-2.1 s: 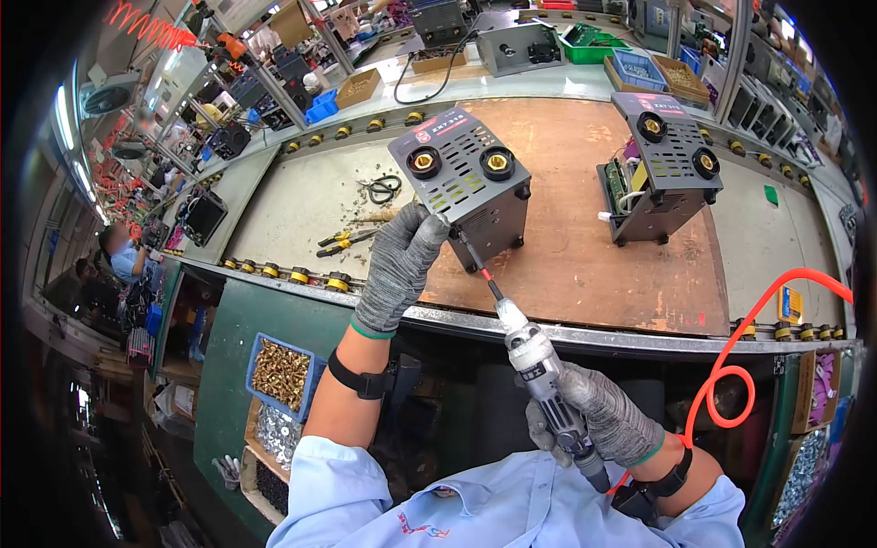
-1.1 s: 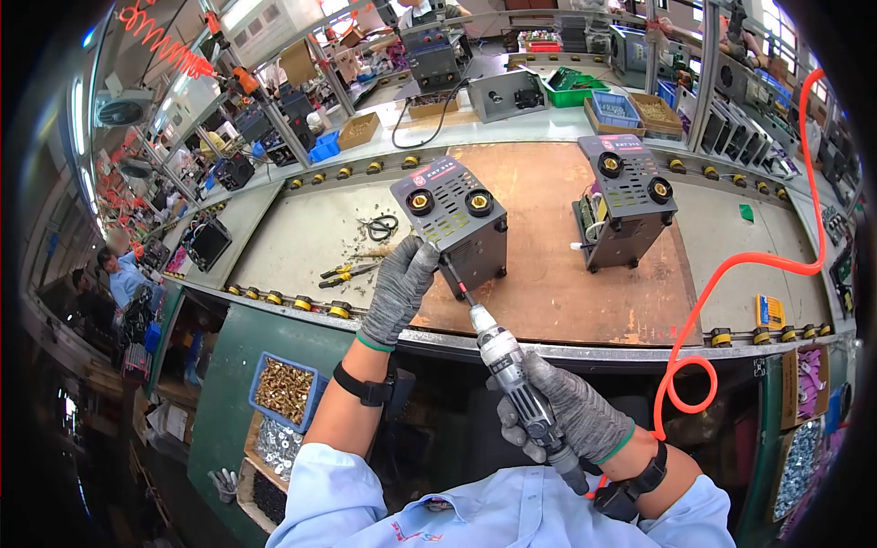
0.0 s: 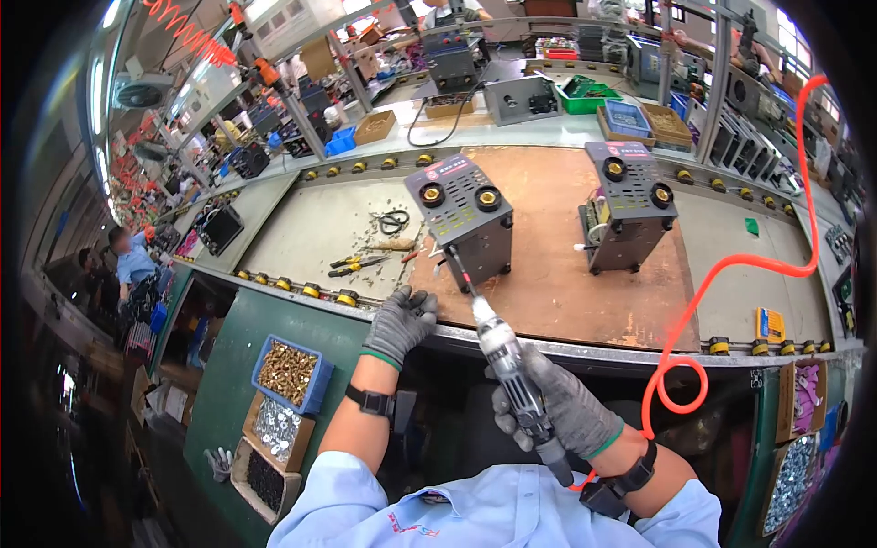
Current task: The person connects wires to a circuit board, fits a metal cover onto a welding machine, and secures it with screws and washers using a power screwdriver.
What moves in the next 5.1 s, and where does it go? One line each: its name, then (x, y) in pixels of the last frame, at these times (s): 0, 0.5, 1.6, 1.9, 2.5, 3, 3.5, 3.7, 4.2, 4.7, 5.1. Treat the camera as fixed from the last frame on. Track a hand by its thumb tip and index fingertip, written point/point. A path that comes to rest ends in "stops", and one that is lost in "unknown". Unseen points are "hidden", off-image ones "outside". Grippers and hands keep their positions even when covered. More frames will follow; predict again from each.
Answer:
power screwdriver: (510, 370) (558, 400) (574, 401) (569, 401) (581, 361) (573, 327) (572, 324) (572, 322) (573, 325) (587, 332) (627, 366)
left hand: (414, 285)/(425, 292) (453, 299)/(465, 292) (507, 273)/(519, 290) (504, 276)/(515, 291) (498, 223)/(487, 232) (499, 186)/(476, 192) (499, 191)/(481, 193) (495, 190)/(481, 189) (499, 201)/(483, 198) (258, 387)/(256, 388) (221, 425)/(227, 432)
right hand: (541, 352)/(495, 382) (588, 393)/(552, 411) (596, 401)/(568, 409) (595, 401)/(565, 411) (610, 353)/(572, 377) (600, 311)/(566, 339) (600, 298)/(560, 332) (600, 296)/(558, 330) (605, 292)/(557, 329) (618, 312)/(574, 338) (658, 345)/(609, 364)

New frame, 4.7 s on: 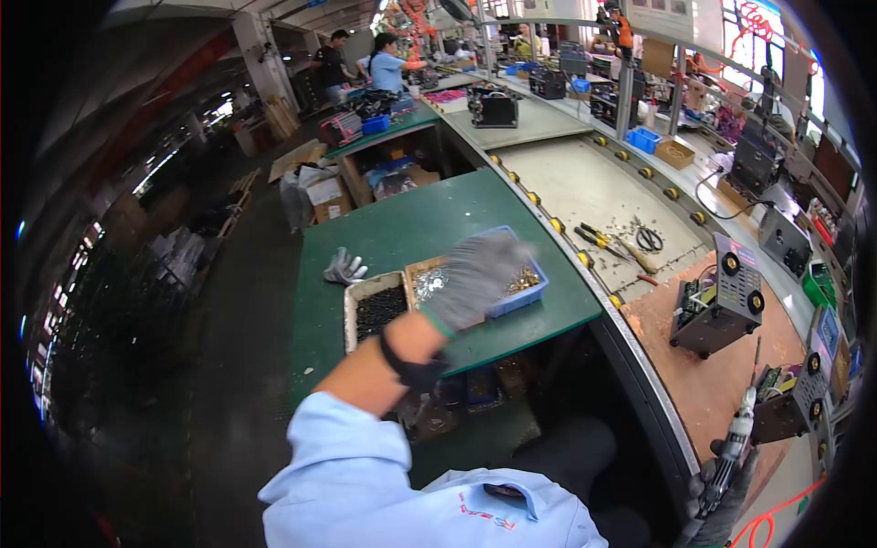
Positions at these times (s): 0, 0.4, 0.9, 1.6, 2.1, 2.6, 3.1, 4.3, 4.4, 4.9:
power screwdriver: (733, 447) (723, 492) (740, 542) (742, 529) (748, 524) (745, 530) (742, 528) (755, 384) (755, 411) (725, 452)
grey open-sided welding machine: (718, 301) (718, 301) (718, 301) (742, 294) (745, 359) (745, 359) (719, 310) stops
left hand: (529, 265)/(518, 263) (428, 253)/(418, 261) (758, 202)/(749, 229) (782, 290)/(753, 263) (830, 368)/(819, 340) (807, 441)/(806, 417) (688, 344)/(684, 316) (655, 309)/(655, 285) (591, 285)/(595, 256) (504, 274)/(506, 266)
right hand: (757, 451)/(723, 443) (746, 495)/(717, 480) unknown

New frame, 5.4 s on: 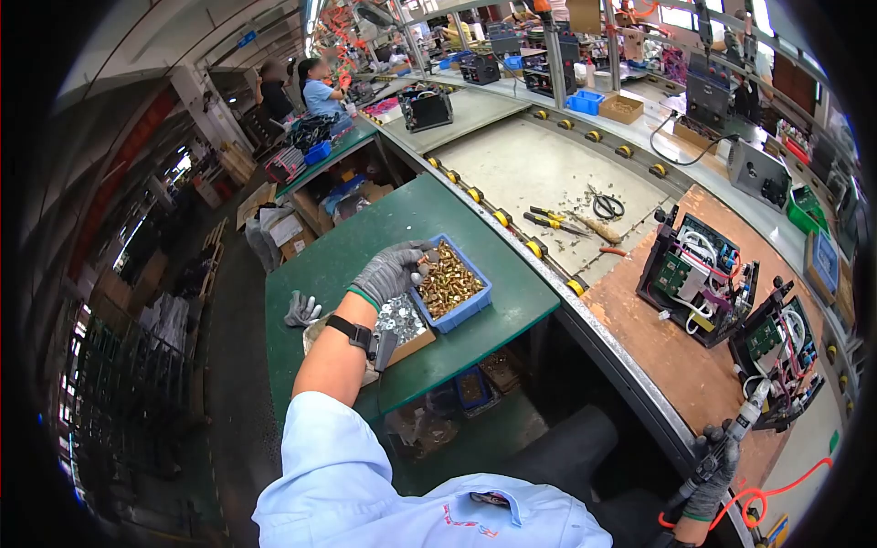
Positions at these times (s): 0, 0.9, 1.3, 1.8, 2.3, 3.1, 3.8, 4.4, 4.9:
power screwdriver: (730, 438) (726, 442) (724, 443) (727, 439) (727, 435) (692, 486) (672, 462) (690, 474) (697, 498)
brass screw: hidden hidden hidden hidden hidden hidden (684, 360) (721, 366) (739, 398)
silver washer: hidden hidden hidden hidden (588, 323) (691, 373) (691, 373) (691, 373) (701, 356)
left hand: (421, 255)/(431, 251) (388, 252)/(393, 260) (405, 308)/(395, 306) (384, 296)/(379, 303) (589, 319)/(577, 310) (676, 356)/(693, 345) (685, 350)/(691, 340) (705, 368)/(721, 359) (696, 372)/(694, 368)
right hand: (731, 442)/(728, 421) (729, 441)/(724, 420) (731, 442)/(724, 420) (731, 444)/(724, 421) (731, 437)/(724, 422) (696, 503)/(675, 493) (680, 476)/(654, 472) (699, 490)/(666, 481) (702, 519)/(676, 503)

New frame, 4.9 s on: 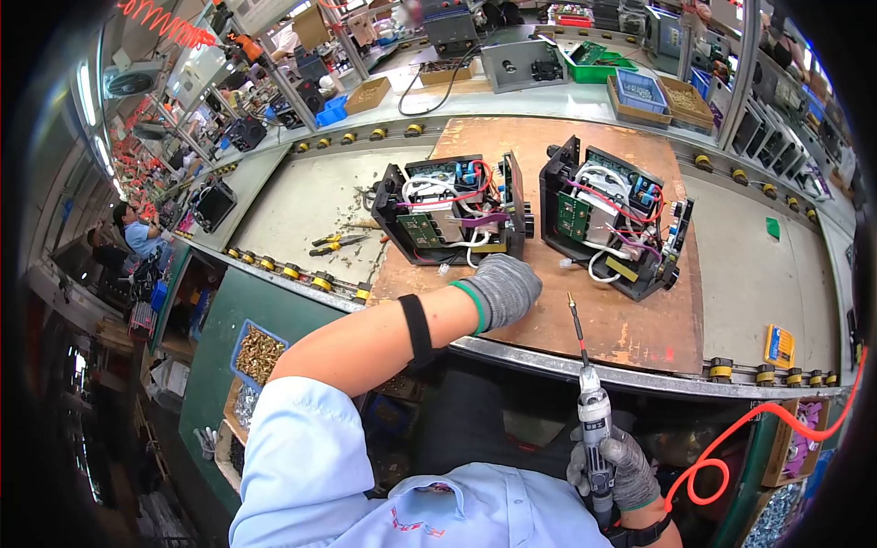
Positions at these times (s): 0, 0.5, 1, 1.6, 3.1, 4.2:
power screwdriver: (595, 422) (540, 409) (479, 397) (482, 386) (518, 384) (484, 357)
grey open-sided welding machine: (451, 211) (451, 211) (451, 211) (451, 211) (451, 211) (439, 236)
brass screw: (570, 297) (494, 281) (428, 278) (424, 270) (469, 261) (454, 255)
silver washer: (496, 285) (481, 264) (424, 269) (420, 263) (471, 265) (457, 259)
left hand: (511, 298)/(510, 295) (475, 271)/(475, 262) (418, 283)/(423, 268) (412, 269)/(420, 263) (378, 224)/(377, 218) (470, 218)/(481, 170)
right hand: (612, 444)/(578, 435) (554, 433)/(531, 424) (486, 419)/(478, 413) (475, 408)/(483, 395) (517, 403)/(516, 399) (477, 376)/(487, 376)

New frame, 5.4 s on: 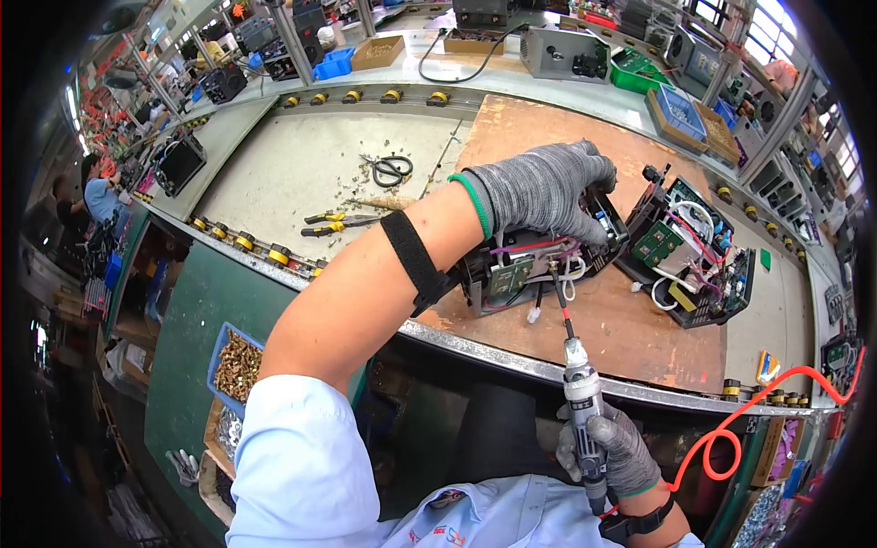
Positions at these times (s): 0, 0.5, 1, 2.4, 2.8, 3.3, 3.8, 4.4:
power screwdriver: (584, 401) (602, 400) (603, 407) (622, 435) (655, 460) (641, 460) (613, 482) (604, 490)
grey open-sided welding machine: (537, 252) (535, 251) (550, 251) (542, 237) stops
brass screw: hidden hidden hidden hidden hidden (610, 335) (573, 378) (573, 363)
left hand: (598, 242)/(599, 188) (600, 237)/(599, 187) (596, 217)/(597, 153) (503, 328)/(479, 308) (584, 323)/(570, 308) (609, 328)/(608, 336) (573, 374)/(570, 371) (251, 462)/(243, 454)
right hand: (600, 425)/(568, 419) (649, 386)/(576, 422) (653, 382)/(579, 418) (670, 417)/(598, 443) (687, 459)/(637, 465) (668, 476)/(621, 464) (639, 496)/(603, 483) (631, 516)/(591, 476)

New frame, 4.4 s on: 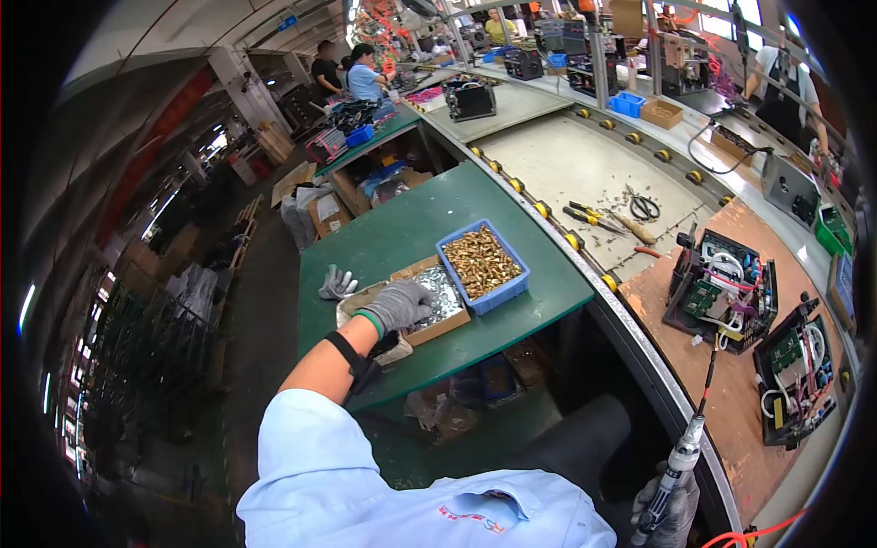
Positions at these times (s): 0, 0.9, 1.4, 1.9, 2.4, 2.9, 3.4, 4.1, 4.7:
power screwdriver: (676, 469) (736, 502) (735, 499) (803, 443) hidden (723, 529) (725, 524) (733, 515) (745, 519)
grey open-sided welding machine: (796, 370) (796, 370) (796, 370) (801, 368) (813, 413) (785, 418) (781, 418) (777, 409) (775, 410)
brass screw: (717, 342) (789, 395) (793, 397) (851, 334) (819, 394) (778, 445) (779, 442) (785, 429) (792, 421)
silver washer: hidden (793, 386) (798, 393) (850, 337) (817, 398) (776, 449) (778, 445) (783, 432) hidden
left hand: (427, 310)/(422, 304) (799, 377)/(789, 381) (795, 395)/(801, 384) (806, 306)/(807, 295) (829, 390)/(837, 370) unknown
right hand: (685, 491)/(667, 464) (744, 518)/(717, 502) (743, 515)/(719, 498) (788, 467)/(791, 444) unknown

